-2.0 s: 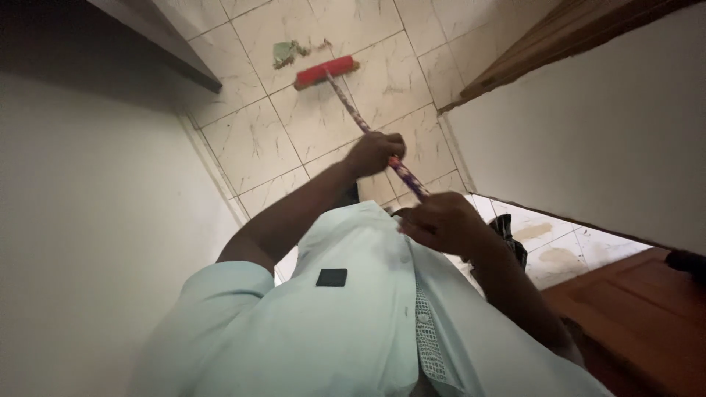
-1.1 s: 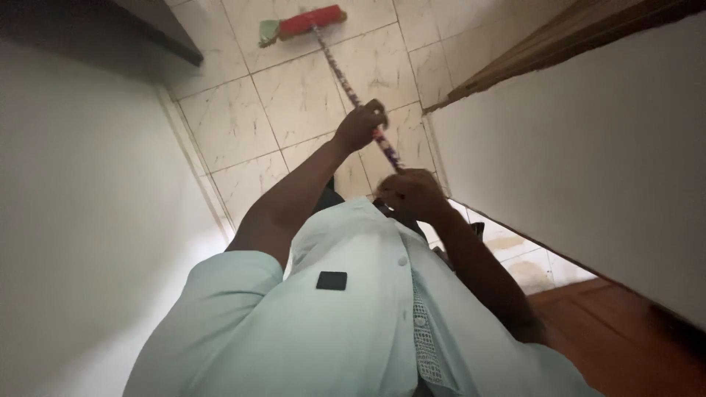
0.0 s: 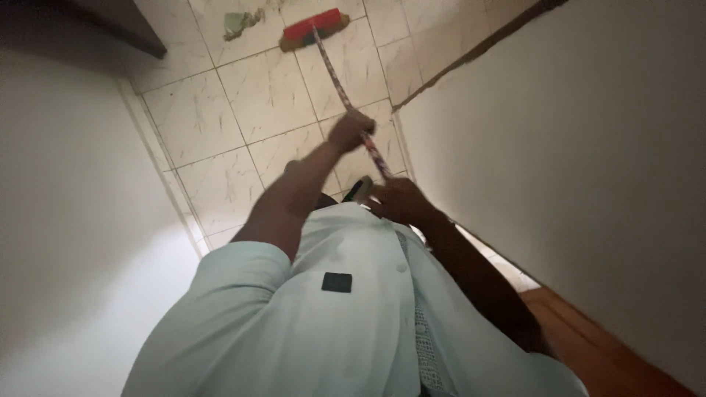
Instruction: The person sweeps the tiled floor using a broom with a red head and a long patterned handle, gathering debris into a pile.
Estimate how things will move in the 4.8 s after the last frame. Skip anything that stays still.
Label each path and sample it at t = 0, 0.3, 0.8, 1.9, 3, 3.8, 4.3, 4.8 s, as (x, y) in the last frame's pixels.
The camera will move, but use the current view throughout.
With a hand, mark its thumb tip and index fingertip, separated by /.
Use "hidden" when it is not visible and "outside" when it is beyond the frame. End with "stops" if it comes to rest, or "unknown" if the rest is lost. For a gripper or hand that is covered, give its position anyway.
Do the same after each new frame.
red broom with patterned handle: (341, 92) (314, 59) (296, 100) (193, 74) (157, 130) (153, 140) (107, 98) (83, 45)
green scrap and dust debris: (238, 23) (238, 23) (238, 23) (238, 23) (238, 23) (238, 23) (238, 23) outside
left hand: (368, 135)/(368, 132) (339, 90)/(341, 84) (332, 130)/(330, 125) (254, 117)/(248, 115) (219, 154)/(220, 152) (205, 169)/(207, 164) (165, 138)/(164, 134) (145, 90)/(150, 93)
right hand: (364, 204)/(372, 199) (319, 161)/(325, 154) (314, 205)/(316, 198) (200, 183)/(204, 179) (164, 234)/(174, 231) (137, 222)/(144, 217) (77, 184)/(84, 179) (49, 137)/(57, 131)

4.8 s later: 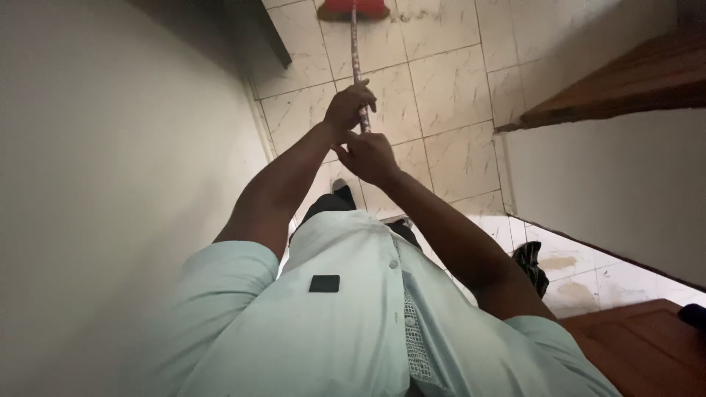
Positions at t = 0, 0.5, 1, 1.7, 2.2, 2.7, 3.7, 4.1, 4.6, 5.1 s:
red broom with patterned handle: (356, 66) (385, 93) (410, 74) (472, 78) (496, 32) (527, 22) (557, 1) outside outside outside
green scrap and dust debris: (402, 17) (376, 6) outside outside outside outside stops
left hand: (363, 107)/(370, 110) (409, 136)/(424, 122) (431, 118)/(436, 111) (477, 125)/(486, 120) (494, 85)/(500, 79) (529, 83)/(543, 74) (549, 61)/(561, 54) (539, 49)/(550, 45) (565, 48)/(577, 43) (538, 42)/(546, 40)
right hand: (335, 149)/(340, 144) (383, 184)/(388, 183) (425, 169)/(427, 162) (525, 178)/(537, 179) (567, 127)/(571, 127) (606, 116)/(615, 116) (617, 90)/(626, 91) (598, 76)/(605, 76) (640, 69)/(645, 72) (593, 69)/(599, 72)

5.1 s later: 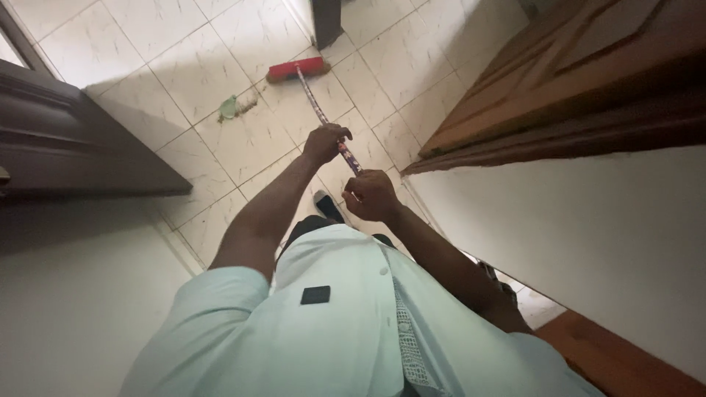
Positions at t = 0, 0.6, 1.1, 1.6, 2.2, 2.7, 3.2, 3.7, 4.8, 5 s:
red broom with patterned handle: (317, 108) (311, 163) (295, 175) (278, 194) (235, 217) (214, 256) (206, 238) (206, 241) (179, 265) (168, 281)
green scrap and dust debris: (231, 108) (231, 108) (231, 108) (231, 108) (231, 108) (231, 108) (191, 156) stops
left hand: (343, 144)/(349, 140) (351, 183)/(354, 183) (315, 188)/(322, 186) (305, 206)/(310, 207) (263, 228)/(267, 225) (253, 257)/(255, 258) (246, 247)/(247, 249) (253, 257)/(252, 248) (226, 269)/(228, 268) (224, 277)/(223, 279)
right hand: (346, 196)/(352, 196) (372, 247)/(377, 245) (312, 253)/(323, 250) (299, 293)/(311, 290) (241, 310)/(253, 307) (220, 353)/(231, 351) (219, 338)/(226, 335) (224, 334)/(230, 332) (184, 350)/(192, 348) (186, 369)/(193, 369)

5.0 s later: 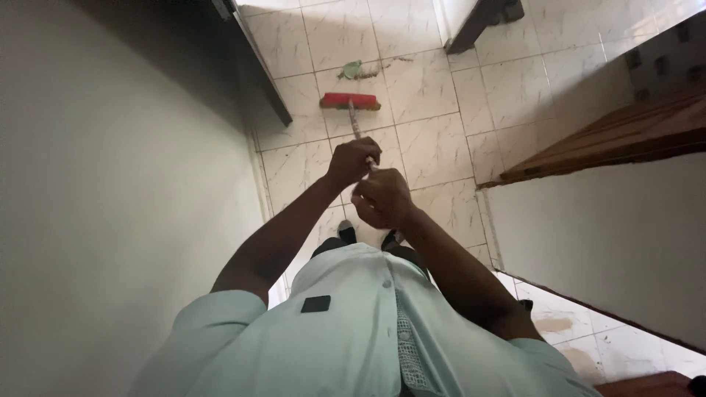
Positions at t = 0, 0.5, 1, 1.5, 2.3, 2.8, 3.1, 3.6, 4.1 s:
red broom with patterned handle: (356, 128) (355, 127) (369, 106) (365, 101) (358, 109) (357, 104) (358, 118) (343, 103) (309, 64)
left hand: (374, 160)/(374, 161) (371, 166)/(372, 167) (386, 146)/(387, 147) (378, 138)/(380, 141) (375, 144)/(377, 144) (370, 137)/(373, 139) (374, 150)/(377, 150) (358, 141)/(361, 139) (328, 103)/(331, 99)
right hand: (357, 199)/(364, 200) (360, 200)/(367, 200) (387, 182)/(391, 183) (373, 172)/(381, 173) (370, 179)/(377, 179) (373, 176)/(380, 177) (371, 197)/(380, 196) (350, 176)/(358, 176) (304, 128)/(305, 126)

